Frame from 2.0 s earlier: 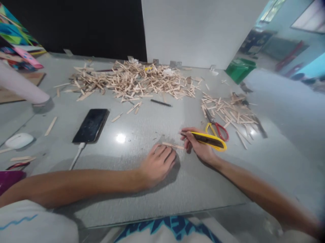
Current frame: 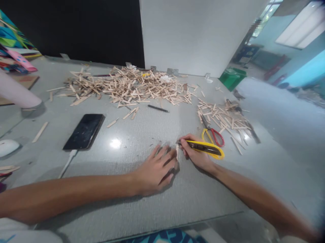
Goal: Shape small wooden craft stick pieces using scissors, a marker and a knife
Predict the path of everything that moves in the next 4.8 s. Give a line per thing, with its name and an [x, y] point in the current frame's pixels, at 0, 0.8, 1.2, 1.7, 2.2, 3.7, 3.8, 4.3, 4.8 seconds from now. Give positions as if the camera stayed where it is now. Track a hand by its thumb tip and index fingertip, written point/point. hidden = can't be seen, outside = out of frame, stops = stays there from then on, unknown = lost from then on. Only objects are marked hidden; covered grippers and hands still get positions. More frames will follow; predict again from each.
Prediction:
yellow and black utility knife: [201, 147] [199, 150] [199, 160] [199, 152] [200, 154] [200, 156] stops
left hand: [172, 176]/[176, 163] [172, 172]/[176, 159] [172, 172]/[176, 159] [173, 174]/[180, 159] [173, 176]/[181, 159] [176, 179]/[183, 163] stops
right hand: [181, 139]/[179, 143] [178, 141]/[178, 144] [180, 146]/[180, 147] [176, 148]/[180, 152] [176, 149]/[181, 154] [175, 150]/[183, 157] [175, 150]/[184, 157] stops

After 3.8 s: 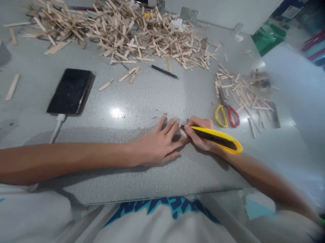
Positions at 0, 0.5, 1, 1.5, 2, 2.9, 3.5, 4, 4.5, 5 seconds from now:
yellow and black utility knife: [212, 137] [215, 138] [214, 139] [213, 137] [213, 136] [211, 140] [215, 138] [216, 139] [217, 134] [191, 124]
small wooden craft stick: [182, 132] [182, 132] [182, 132] [183, 131] [183, 131] [181, 132] [182, 132] [181, 132] [176, 135] [175, 108]
left hand: [179, 153]/[189, 140] [174, 151]/[190, 138] [176, 152]/[188, 139] [174, 153]/[189, 139] [175, 153]/[188, 140] [175, 151]/[187, 138] [173, 150]/[189, 138] [173, 151]/[187, 138] [164, 132]/[171, 131] [173, 114]/[177, 111]
right hand: [184, 126]/[191, 134] [185, 128]/[192, 136] [185, 128]/[191, 135] [185, 125]/[191, 132] [184, 126]/[190, 132] [183, 127]/[190, 135] [184, 127]/[192, 136] [186, 127]/[191, 135] [191, 116]/[191, 113] [201, 110]/[195, 97]

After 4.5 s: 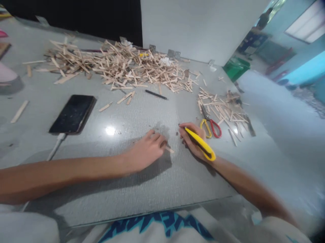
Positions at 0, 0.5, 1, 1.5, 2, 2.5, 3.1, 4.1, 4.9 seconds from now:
yellow and black utility knife: [199, 142] [178, 136] [183, 132] [181, 132] [178, 133] [174, 137] [173, 136] [170, 139] [174, 139]
small wooden craft stick: [168, 148] [164, 124] [152, 112] [153, 125] [154, 124] [153, 124] [154, 125] [155, 127] [157, 128]
left hand: [157, 146]/[163, 145] [163, 129]/[166, 126] [157, 115]/[154, 115] [165, 126]/[156, 126] [162, 126]/[157, 126] [163, 127]/[156, 126] [163, 129]/[158, 125] [163, 134]/[160, 126] [159, 126]/[160, 129]
right hand: [179, 130]/[179, 127] [188, 124]/[182, 114] [184, 133]/[182, 128] [180, 141]/[176, 128] [180, 143]/[173, 130] [178, 148]/[170, 135] [177, 149]/[170, 134] [176, 153]/[168, 136] [179, 145]/[171, 132]

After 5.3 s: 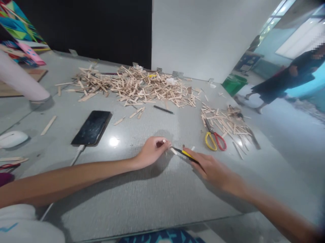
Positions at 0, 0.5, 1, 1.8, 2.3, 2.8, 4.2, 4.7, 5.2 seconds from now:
yellow and black utility knife: [189, 156] [189, 158] [190, 159] [189, 154] [189, 158] [221, 123] [204, 132] stops
red and yellow handled scissors: [212, 135] [212, 135] [212, 135] [212, 135] [212, 135] [212, 135] [209, 126] [206, 153] [205, 153]
small wooden craft stick: [170, 148] [173, 153] [172, 153] [171, 152] [172, 153] [174, 148] [202, 85] [204, 132] [211, 131]
left hand: [173, 142]/[168, 151] [174, 153]/[166, 160] [171, 154]/[166, 159] [170, 153]/[165, 161] [173, 152]/[169, 160] [170, 149]/[167, 157] [196, 93]/[192, 106] [208, 127]/[198, 142] [202, 130]/[197, 143]
right hand: [192, 162]/[181, 151] [204, 163]/[187, 155] [200, 163]/[191, 159] [200, 156]/[189, 153] [209, 163]/[191, 155] [225, 140]/[221, 120] [213, 125]/[193, 135] [209, 161]/[185, 149] [206, 163]/[185, 150]

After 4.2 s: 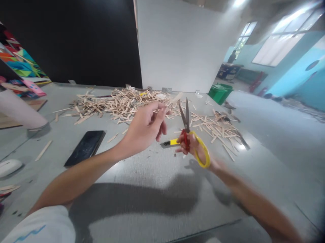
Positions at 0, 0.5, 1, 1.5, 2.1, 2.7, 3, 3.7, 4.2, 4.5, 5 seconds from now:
red and yellow handled scissors: [189, 134] [190, 159] [189, 160] [190, 160] [190, 164] [189, 165] [189, 165] [190, 158] stops
small wooden craft stick: [173, 102] [183, 140] [189, 138] [192, 138] [192, 140] [192, 141] [192, 141] [185, 121] [192, 138] [191, 139] [191, 140]
left hand: [170, 109]/[169, 119] [185, 134]/[179, 149] [181, 138]/[179, 151] [183, 138]/[180, 153] [186, 142]/[182, 155] [183, 143]/[182, 155] [184, 144]/[182, 155] [179, 126]/[176, 136] [185, 140]/[181, 153] [185, 143]/[183, 154] [183, 144]/[185, 154]
right hand: [191, 132]/[179, 144] [191, 166]/[173, 158] [189, 168]/[172, 159] [187, 165]/[174, 162] [181, 167]/[178, 172] [181, 168]/[178, 173] [181, 167]/[180, 174] [188, 165]/[174, 162] [183, 168]/[175, 162] stops

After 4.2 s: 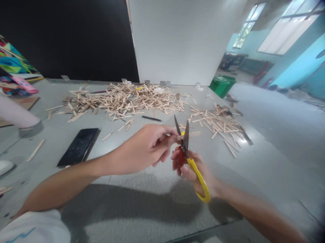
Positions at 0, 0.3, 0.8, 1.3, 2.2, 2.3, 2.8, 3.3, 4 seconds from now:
small wooden craft stick: [189, 135] [189, 136] [188, 138] [188, 140] [189, 138] [189, 137] [169, 109] [178, 116] [178, 113]
left hand: [181, 138]/[177, 152] [182, 141]/[179, 153] [179, 142]/[181, 153] [176, 145]/[182, 155] [179, 142]/[182, 153] [180, 142]/[183, 153] [164, 111]/[164, 123] [166, 124]/[166, 135] [168, 120]/[167, 132]
right hand: [180, 168]/[172, 161] [181, 169]/[169, 158] [182, 169]/[170, 159] [175, 162]/[173, 166] [177, 160]/[178, 170] [177, 160]/[178, 170] [174, 163]/[170, 163] [177, 162]/[186, 171] [176, 162]/[186, 171]

